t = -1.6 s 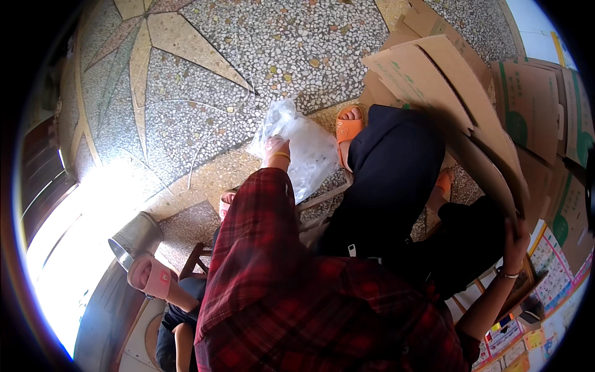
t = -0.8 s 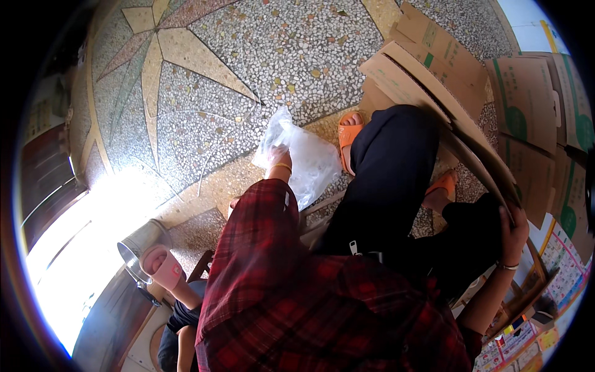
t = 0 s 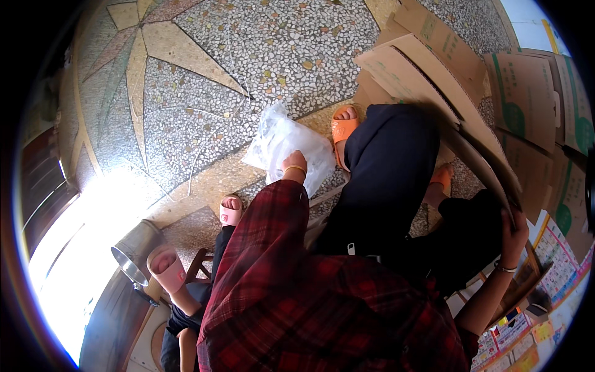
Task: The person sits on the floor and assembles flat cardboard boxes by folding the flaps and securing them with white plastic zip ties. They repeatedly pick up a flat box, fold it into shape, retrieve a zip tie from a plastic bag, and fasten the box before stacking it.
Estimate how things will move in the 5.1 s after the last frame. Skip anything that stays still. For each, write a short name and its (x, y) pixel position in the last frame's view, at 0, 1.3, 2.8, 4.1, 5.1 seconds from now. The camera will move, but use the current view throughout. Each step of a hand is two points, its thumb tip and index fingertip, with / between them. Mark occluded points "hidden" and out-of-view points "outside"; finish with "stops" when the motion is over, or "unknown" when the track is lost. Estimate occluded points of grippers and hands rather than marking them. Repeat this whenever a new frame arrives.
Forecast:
flat brown cardboard box: (451, 110) (454, 124) (476, 180) (500, 243) (476, 189)
white plastic handle strap: hidden hidden (358, 131) (501, 261) (472, 205)
left hand: (303, 161)/(297, 157) (297, 161)/(292, 162) (361, 166)/(354, 161) (497, 240)/(501, 241) (495, 203)/(496, 198)
right hand: (506, 213)/(510, 204) (500, 211)/(506, 205) (495, 230)/(500, 225) (514, 268)/(515, 267) (475, 208)/(469, 202)

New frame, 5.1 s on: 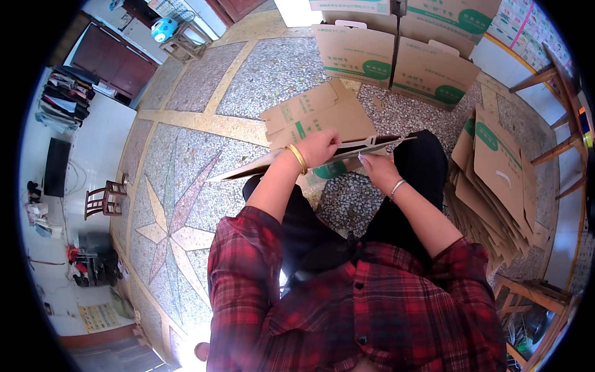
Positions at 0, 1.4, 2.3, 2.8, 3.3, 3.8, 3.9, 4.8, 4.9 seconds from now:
flat brown cardboard box: (325, 158) (336, 162) (349, 166) (350, 168) (341, 171) (345, 174) (344, 175) (340, 178) (340, 178)
white plastic handle strap: (363, 160) hidden hidden hidden (367, 207) (368, 208) (367, 209) (372, 212) (372, 211)
clear plastic backing strip: hidden (367, 150) (365, 155) (363, 157) (359, 158) (368, 163) (367, 163) (363, 172) (363, 172)
left hand: (334, 145)/(335, 142) (358, 153)/(353, 154) (358, 161)/(356, 160) (355, 160)/(353, 159) (357, 161)/(354, 159) (360, 164)/(357, 162) (359, 165)/(356, 162) (356, 173)/(357, 171) (354, 175)/(357, 172)
right hand: (362, 159)/(363, 161) (366, 167)/(365, 161) (361, 172)/(360, 172) (363, 175)/(362, 175) (359, 174)/(358, 171) (358, 175)/(359, 172) (358, 177)/(359, 174) (358, 184)/(360, 180) (358, 183)/(360, 180)

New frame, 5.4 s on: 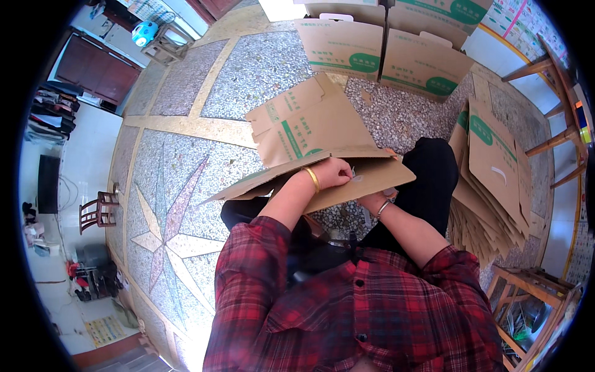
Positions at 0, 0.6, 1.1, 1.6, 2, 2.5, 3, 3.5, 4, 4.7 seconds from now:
clear plastic backing strip: (356, 179) (349, 183) (344, 189) (345, 190) (341, 192) (342, 190) (338, 197) (342, 194) (343, 169) hidden
left hand: (347, 181)/(348, 178) (340, 188)/(342, 182) (339, 193)/(334, 191) (332, 196)/(337, 190) (332, 194)/(336, 190) (334, 195)/(335, 189) (335, 210)/(335, 194) (338, 200)/(336, 195) (339, 169)/(336, 168) (346, 164)/(350, 161)

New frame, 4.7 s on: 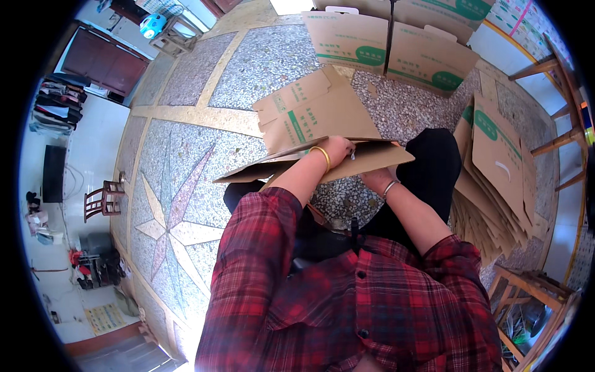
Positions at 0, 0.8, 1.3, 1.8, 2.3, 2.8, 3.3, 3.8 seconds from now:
flat brown cardboard box: (330, 165) (330, 170) (329, 171) (329, 169) (326, 171) (329, 169) (320, 179) (331, 130)
white plastic handle strap: hidden hidden hidden (381, 184) (388, 183) (388, 179) (341, 215) (383, 144)
left hand: (348, 152)/(352, 150) (350, 152)/(357, 149) (350, 153)/(350, 152) (348, 157)/(355, 153) (351, 158)/(354, 155) (351, 154)/(356, 154) (337, 173)/(345, 169) (342, 127)/(350, 124)
right hand: (356, 169)/(359, 160) (361, 166)/(359, 157) (357, 168)/(357, 160) (349, 165)/(352, 158) (352, 175)/(352, 169) (349, 171)/(349, 164) (339, 194)/(341, 189) (371, 126)/(365, 121)

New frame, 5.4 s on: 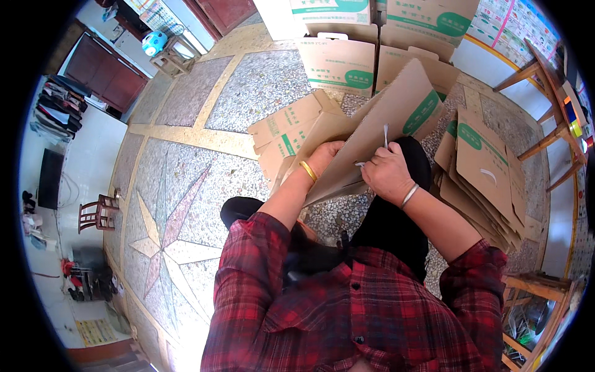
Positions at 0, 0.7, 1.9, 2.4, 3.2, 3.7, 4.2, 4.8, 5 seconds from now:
flat brown cardboard box: (367, 139) (362, 142) (359, 149) (360, 149) (365, 151) (370, 150) (374, 153) (378, 160) (385, 166)
white plastic handle strap: (384, 141) (385, 143) (396, 147) (399, 147) (406, 150) (411, 150) (416, 153) (418, 159) (422, 155)
clear plastic backing strip: hidden hidden (377, 156) (381, 155) (387, 155) (391, 155) (395, 157) (399, 158) (404, 157)
left hand: (353, 161)/(358, 151) (353, 164)/(358, 155) (361, 165)/(362, 161) (365, 166)/(364, 164) (368, 168)/(368, 163) (374, 168)/(372, 166) (378, 170)/(375, 165) (380, 173)/(378, 170) (383, 174)/(380, 171)
right hand: (369, 171)/(375, 175) (363, 168)/(368, 172) (374, 174)/(373, 169) (379, 176)/(376, 171) (385, 177)/(383, 173) (389, 178)/(390, 176) (394, 179)/(395, 178) (397, 181)/(397, 179) (399, 181)/(396, 176)

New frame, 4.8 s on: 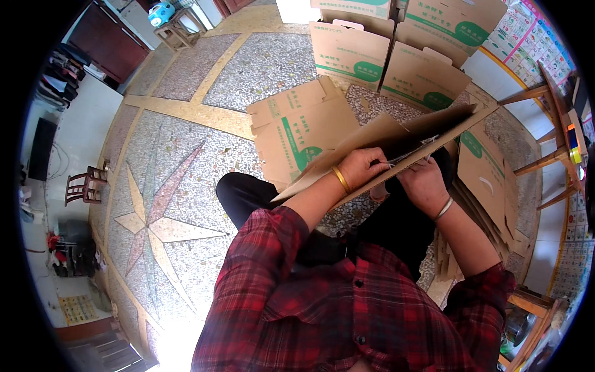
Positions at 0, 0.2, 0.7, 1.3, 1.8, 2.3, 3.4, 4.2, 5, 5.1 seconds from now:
flat brown cardboard box: (386, 153) (392, 161) (403, 171) (403, 173) (403, 169) (399, 163) (399, 160) (395, 165) (352, 177) (351, 178)
white plastic handle strap: (427, 158) (431, 155) (442, 149) (441, 149) (439, 149) (437, 146) (430, 166) hidden hidden hidden
left hand: (386, 168)/(383, 164) (388, 169)/(385, 165) (389, 174)/(389, 170) (390, 171)/(387, 169) (386, 172)/(382, 171) (384, 171)/(387, 167) (388, 177)/(391, 171) (383, 163)/(383, 161) (352, 173)/(352, 172) (353, 169)/(353, 166)
right hand: (403, 177)/(403, 176) (405, 178)/(402, 172) (408, 182)/(406, 173) (405, 182)/(405, 177) (401, 178)/(399, 171) (400, 174)/(396, 163) (404, 182)/(403, 176) (428, 175)/(435, 174) (362, 166)/(359, 165) (359, 167)/(356, 165)

